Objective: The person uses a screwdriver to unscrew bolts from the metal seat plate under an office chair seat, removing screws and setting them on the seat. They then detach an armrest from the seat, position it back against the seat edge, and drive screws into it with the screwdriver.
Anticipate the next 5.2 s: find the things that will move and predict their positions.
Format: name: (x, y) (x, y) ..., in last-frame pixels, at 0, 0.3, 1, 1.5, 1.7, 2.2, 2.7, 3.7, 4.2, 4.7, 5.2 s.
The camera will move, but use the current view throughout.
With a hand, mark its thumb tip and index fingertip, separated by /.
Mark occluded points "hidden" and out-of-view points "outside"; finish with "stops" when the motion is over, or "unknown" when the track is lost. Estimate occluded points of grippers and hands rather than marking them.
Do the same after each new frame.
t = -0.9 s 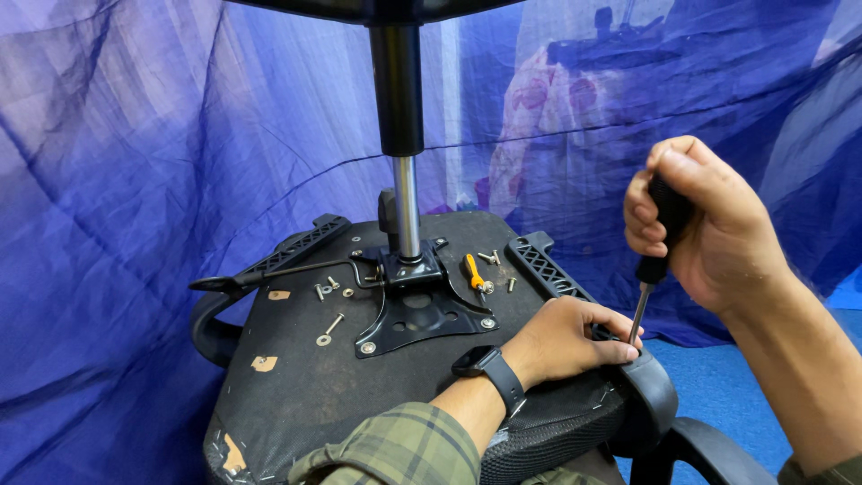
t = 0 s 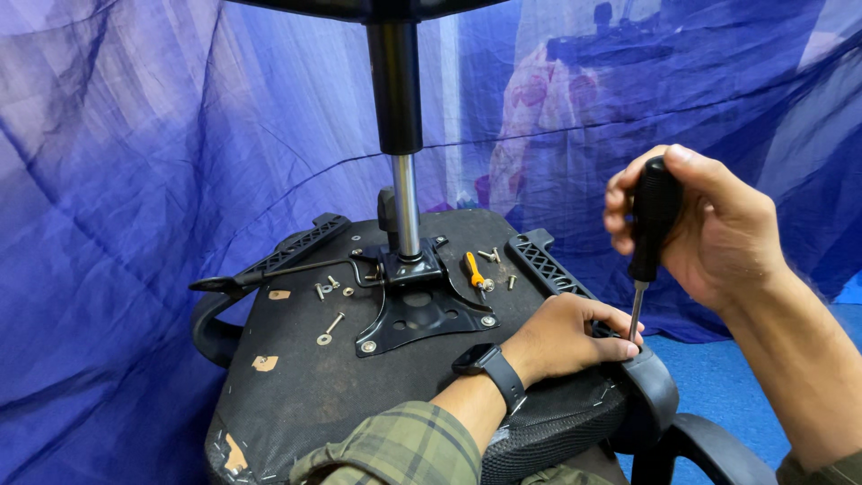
right hand: (683, 156)/(633, 184) (679, 146)/(634, 165) (695, 137)/(627, 177) (667, 148)/(637, 165) (673, 141)/(611, 175) (702, 130)/(621, 166) (658, 150)/(647, 167) (669, 158)/(626, 181) (680, 143)/(623, 179) (688, 141)/(627, 174) (652, 157)/(644, 175)

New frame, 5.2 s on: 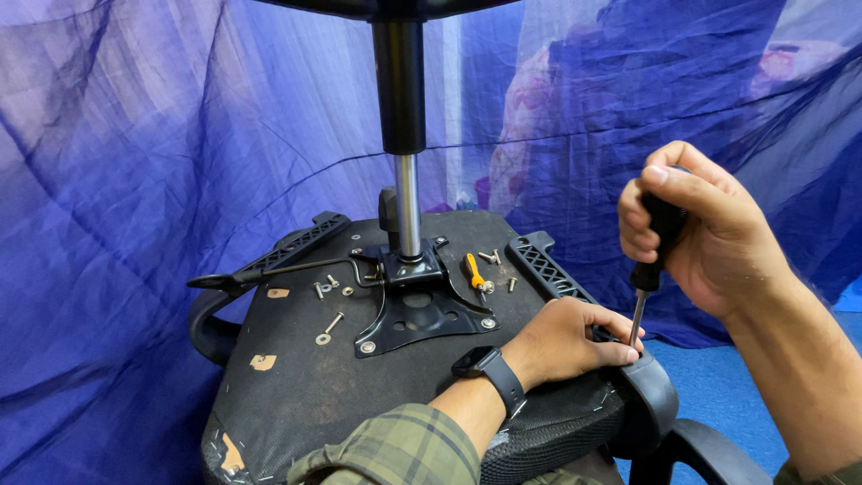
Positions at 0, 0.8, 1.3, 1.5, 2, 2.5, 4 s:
right hand: (658, 160)/(649, 179) (679, 162)/(633, 176) (661, 171)/(652, 181) (700, 154)/(634, 176) (662, 160)/(653, 173) (675, 173)/(664, 177) (678, 161)/(632, 169)

